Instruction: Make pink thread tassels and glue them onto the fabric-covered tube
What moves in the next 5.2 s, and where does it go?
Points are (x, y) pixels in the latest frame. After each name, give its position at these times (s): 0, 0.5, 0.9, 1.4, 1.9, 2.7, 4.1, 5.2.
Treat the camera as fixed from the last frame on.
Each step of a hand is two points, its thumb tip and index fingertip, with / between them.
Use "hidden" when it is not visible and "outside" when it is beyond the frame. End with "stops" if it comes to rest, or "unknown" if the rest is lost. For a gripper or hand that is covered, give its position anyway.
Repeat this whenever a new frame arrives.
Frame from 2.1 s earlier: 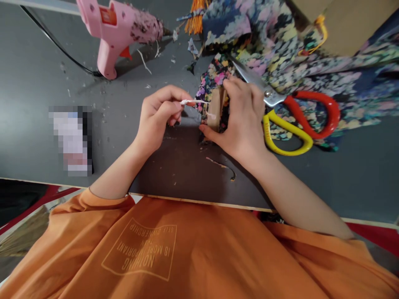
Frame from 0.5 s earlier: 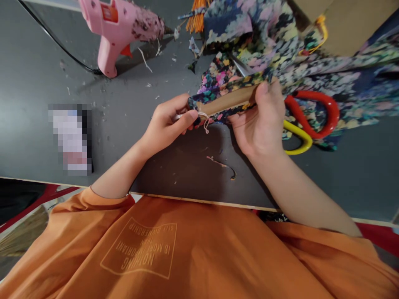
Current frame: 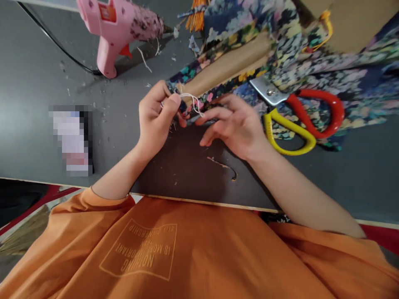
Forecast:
pink thread tassel: (185, 96) (197, 107) (195, 104) (196, 102) (207, 116) (193, 105) (215, 125) (210, 125)
floral fabric-covered cardboard tube: (224, 68) (235, 71) (236, 67) (230, 74) (274, 82) (221, 90) (257, 111) (255, 110)
left hand: (181, 95)/(178, 108) (198, 104)/(191, 116) (195, 101)/(188, 113) (196, 101)/(190, 115) (202, 116)/(200, 122) (196, 99)/(182, 115) (221, 128)/(206, 135) (212, 126)/(198, 131)
right hand: (219, 125)/(213, 107) (202, 138)/(197, 145) (210, 129)/(204, 139) (222, 116)/(222, 123) (195, 143)/(190, 137) (213, 129)/(195, 113) (216, 118)/(213, 136) (214, 118)/(209, 135)

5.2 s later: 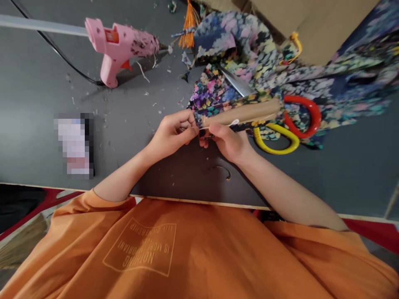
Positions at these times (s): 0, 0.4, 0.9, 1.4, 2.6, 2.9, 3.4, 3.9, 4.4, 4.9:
left hand: (204, 129)/(192, 134) (206, 127)/(196, 133) (207, 126)/(189, 130) (207, 128)/(188, 132) (204, 123)/(190, 132) (206, 127)/(195, 129) (208, 126)/(200, 131) (207, 124)/(195, 132) (208, 129)/(202, 135) (201, 126)/(194, 132)
right hand: (205, 122)/(202, 137) (212, 113)/(207, 128) (202, 127)/(198, 141) (206, 121)/(202, 137) (215, 111)/(202, 130) (211, 115)/(200, 130) unknown

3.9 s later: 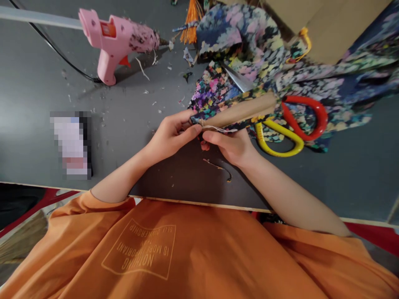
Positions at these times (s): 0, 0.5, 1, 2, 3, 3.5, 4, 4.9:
pink thread tassel: (206, 127) (207, 130) (204, 124) (221, 138) (223, 138) (223, 139) (209, 137) (224, 132)
floral fabric-covered cardboard tube: (237, 114) (239, 116) (249, 112) (253, 106) (248, 108) (248, 107) (236, 127) (258, 105)
pink hot glue gun: (118, 40) (118, 40) (118, 40) (118, 43) (141, 85) (134, 82) (92, 53) (159, 118)
left hand: (209, 126)/(196, 134) (209, 131)/(203, 136) (202, 128)/(195, 133) (126, 78)/(88, 50) (147, 101)/(139, 81) (142, 99)/(134, 78) (109, 88)/(96, 77) (165, 106)/(169, 111)
right hand: (201, 133)/(200, 136) (208, 121)/(206, 137) (224, 105)/(223, 114) (232, 97)/(221, 118) (222, 110)/(226, 111) (222, 110)/(226, 109) (199, 133)/(204, 134) (228, 97)/(227, 107)

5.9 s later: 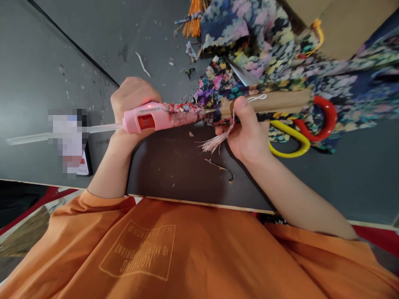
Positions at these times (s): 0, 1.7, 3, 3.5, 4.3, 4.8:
pink thread tassel: (226, 133) (225, 133) (229, 132) (229, 132) (230, 132) (215, 132)
pink hot glue gun: (159, 117) (161, 116) (112, 42) (125, 44) stops
left hand: (165, 101)/(159, 111) (168, 111)/(156, 112) (116, 75)/(105, 61) (131, 62)/(91, 85) (223, 148)/(220, 121) (216, 138)/(213, 152)
right hand: (234, 96)/(228, 109) (232, 102)/(216, 116) (242, 89)/(236, 100) (242, 88)/(235, 102) (244, 94)/(227, 99) (239, 100)/(224, 112)

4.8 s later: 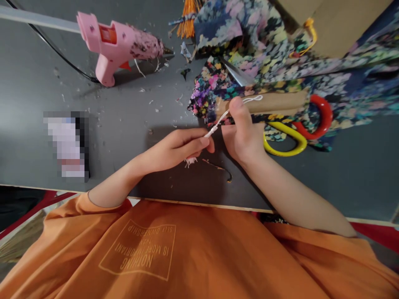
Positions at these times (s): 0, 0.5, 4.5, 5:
pink thread tassel: (211, 132) (203, 121) (206, 124) (207, 126)
floral fabric-covered cardboard tube: (262, 105) (255, 106) (251, 103) (252, 100)
left hand: (212, 138)/(210, 152) (198, 123)/(199, 135) (210, 126)/(198, 133) (212, 128)/(196, 136)
right hand: (234, 100)/(220, 112) (233, 103)/(222, 103) (216, 118)/(218, 122) (218, 117)/(220, 116)

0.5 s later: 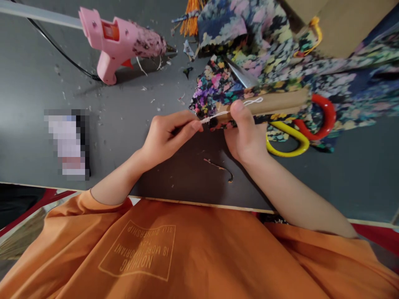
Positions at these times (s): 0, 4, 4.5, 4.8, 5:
left hand: (201, 123)/(201, 135) (213, 126)/(200, 133) (215, 128)/(198, 136) (213, 126)/(199, 134) (212, 123)/(196, 132)
right hand: (236, 102)/(225, 103) (219, 117)/(220, 122) (221, 116)/(223, 116) unknown

